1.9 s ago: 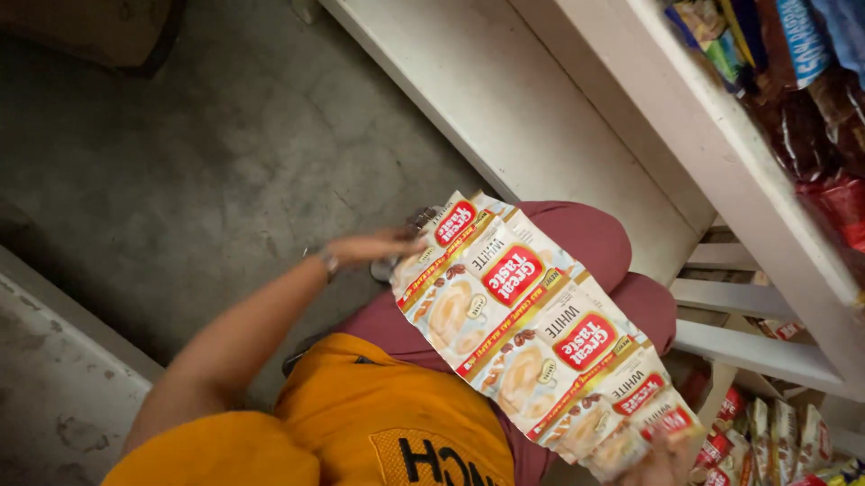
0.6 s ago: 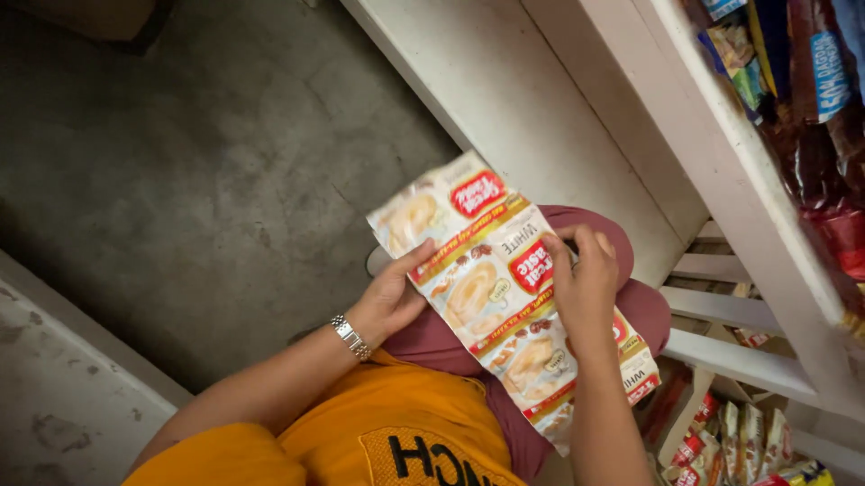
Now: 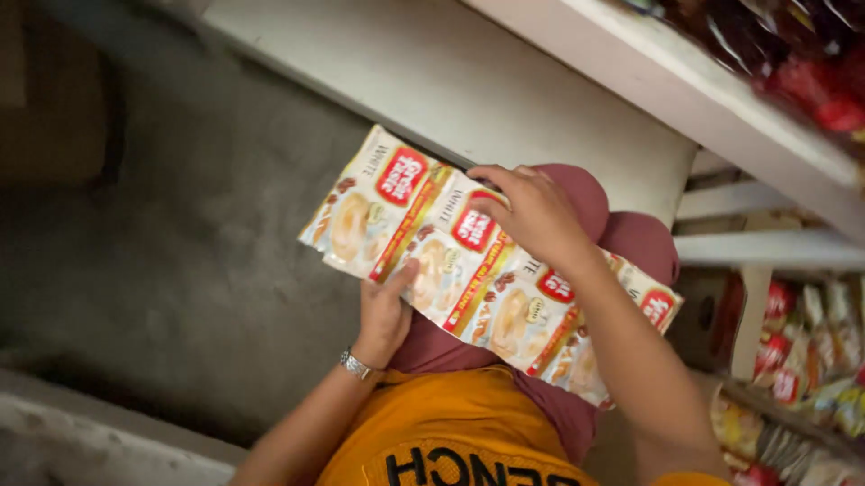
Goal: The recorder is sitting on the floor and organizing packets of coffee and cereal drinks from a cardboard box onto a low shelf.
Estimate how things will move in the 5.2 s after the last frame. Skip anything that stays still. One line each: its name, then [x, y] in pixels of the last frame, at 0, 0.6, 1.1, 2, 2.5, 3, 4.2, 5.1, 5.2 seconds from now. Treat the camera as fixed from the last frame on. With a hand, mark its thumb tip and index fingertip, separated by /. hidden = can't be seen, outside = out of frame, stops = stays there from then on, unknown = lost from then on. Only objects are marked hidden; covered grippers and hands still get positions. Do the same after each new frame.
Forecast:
Great Taste White coffee sachet strip: [487, 270] [523, 281] [554, 289] [503, 293] [533, 293] [532, 291] [517, 273] [561, 296] [563, 296]
left hand: [416, 266]/[402, 237] [372, 261]/[381, 235] [447, 273]/[455, 245] [385, 244]/[400, 231] [426, 257]/[419, 227] [443, 284]/[429, 246] [395, 243]/[389, 213] [394, 270]/[427, 220] [381, 282]/[434, 226]
right hand: [476, 205]/[476, 174] [528, 228]/[541, 197] [548, 292]/[567, 251] [484, 237]/[507, 193] [484, 189]/[483, 169] [477, 179]/[467, 163] [440, 171]/[411, 128] [500, 212]/[485, 128] [506, 197]/[502, 129]

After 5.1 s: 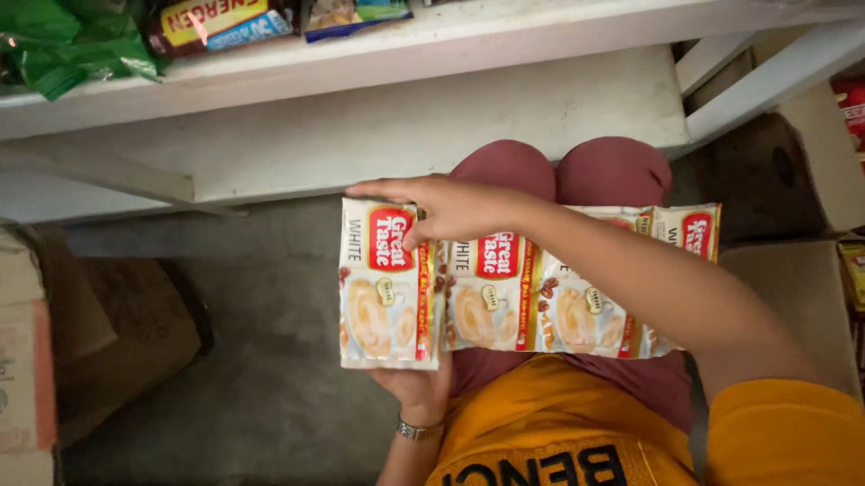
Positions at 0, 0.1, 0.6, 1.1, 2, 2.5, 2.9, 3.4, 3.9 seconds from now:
Great Taste White coffee sachet strip: [514, 286] [518, 283] [536, 277] [620, 250] [459, 257] [519, 307] [602, 250] [700, 240] outside
left hand: [346, 349]/[364, 284] [339, 366]/[370, 286] [402, 311]/[415, 283] [473, 291]/[438, 268] [388, 283]/[412, 249] [419, 273]/[405, 236] [546, 242]/[495, 180] [604, 261]/[566, 162] outside
right hand: [406, 248]/[344, 191] [410, 228]/[371, 175] [677, 227]/[727, 174] [856, 293]/outside [499, 220]/[507, 151] [596, 245]/[551, 209] [695, 209]/[644, 211] [864, 308]/[813, 234] outside

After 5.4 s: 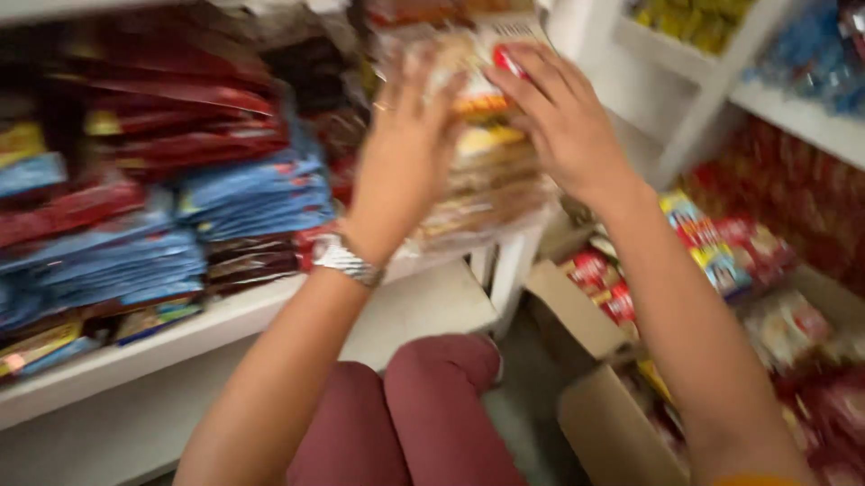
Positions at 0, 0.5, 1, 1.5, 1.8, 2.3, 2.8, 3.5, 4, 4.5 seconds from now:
red Nescafe Original sachet strip: [726, 398] [726, 398] [726, 398] [737, 395] [728, 399] [689, 383] [565, 372] [425, 410] [455, 395] [412, 401]
left hand: [460, 129]/[460, 68] [640, 337]/[657, 315] [647, 414]/[660, 405] [636, 411]/[645, 403] [628, 420]/[635, 402] [645, 427]/[666, 361] [498, 376]/[502, 362] [375, 449]/[403, 434] [348, 437]/[364, 423] [385, 442]/[382, 421]
right hand: [516, 119]/[495, 70] [644, 332]/[644, 313] [686, 438]/[723, 397] [717, 439]/[722, 403] [719, 427]/[725, 410] [731, 430]/[727, 392] [641, 403]/[637, 373] outside/[406, 417] [581, 427]/[559, 377] [431, 467]/[420, 405]

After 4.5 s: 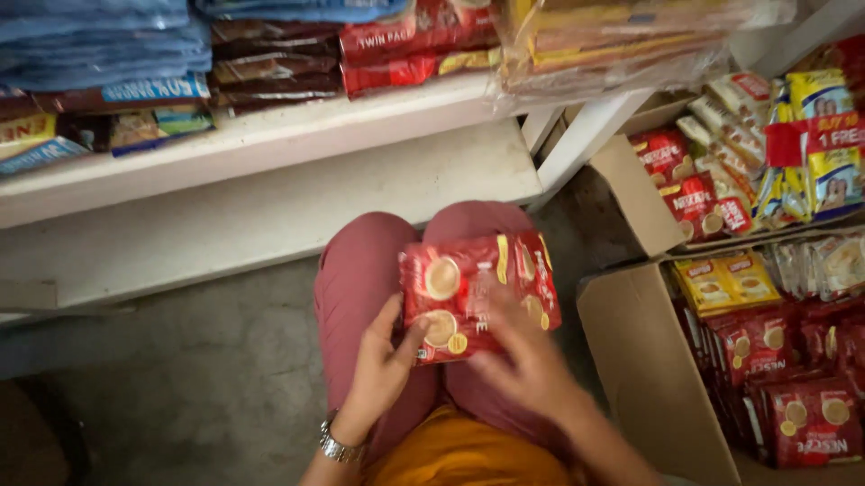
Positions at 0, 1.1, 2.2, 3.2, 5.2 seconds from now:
red Nescafe Original sachet strip: [477, 294] [496, 180] [335, 264] [224, 278] hidden
left hand: [427, 322]/[426, 300] [471, 254]/[395, 168] [394, 284]/[328, 238] [356, 324]/[264, 243] unknown
right hand: [471, 355]/[473, 296] [556, 273]/[600, 195] [468, 259]/[494, 198] [426, 273]/[442, 190] unknown

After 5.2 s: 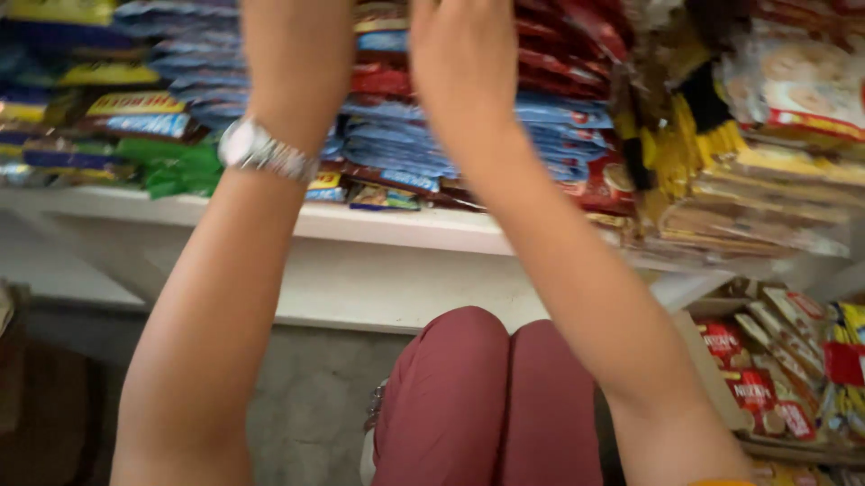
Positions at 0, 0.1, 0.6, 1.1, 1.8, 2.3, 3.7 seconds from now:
red Nescafe Original sachet strip: hidden outside [368, 5] [420, 169] [639, 217] [521, 169] [747, 156]

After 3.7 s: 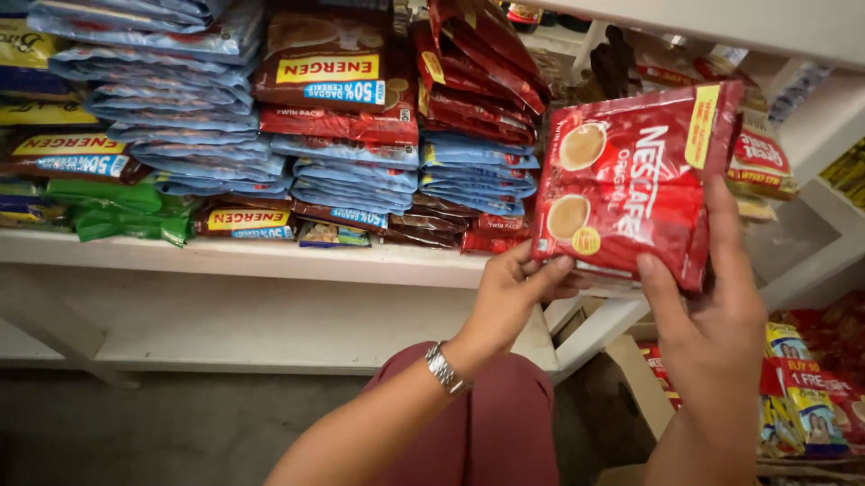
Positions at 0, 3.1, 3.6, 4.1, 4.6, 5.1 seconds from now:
yellow Kopiko sachet strip: [709, 464] [709, 464] [709, 464] [709, 464] [841, 431] [794, 387]

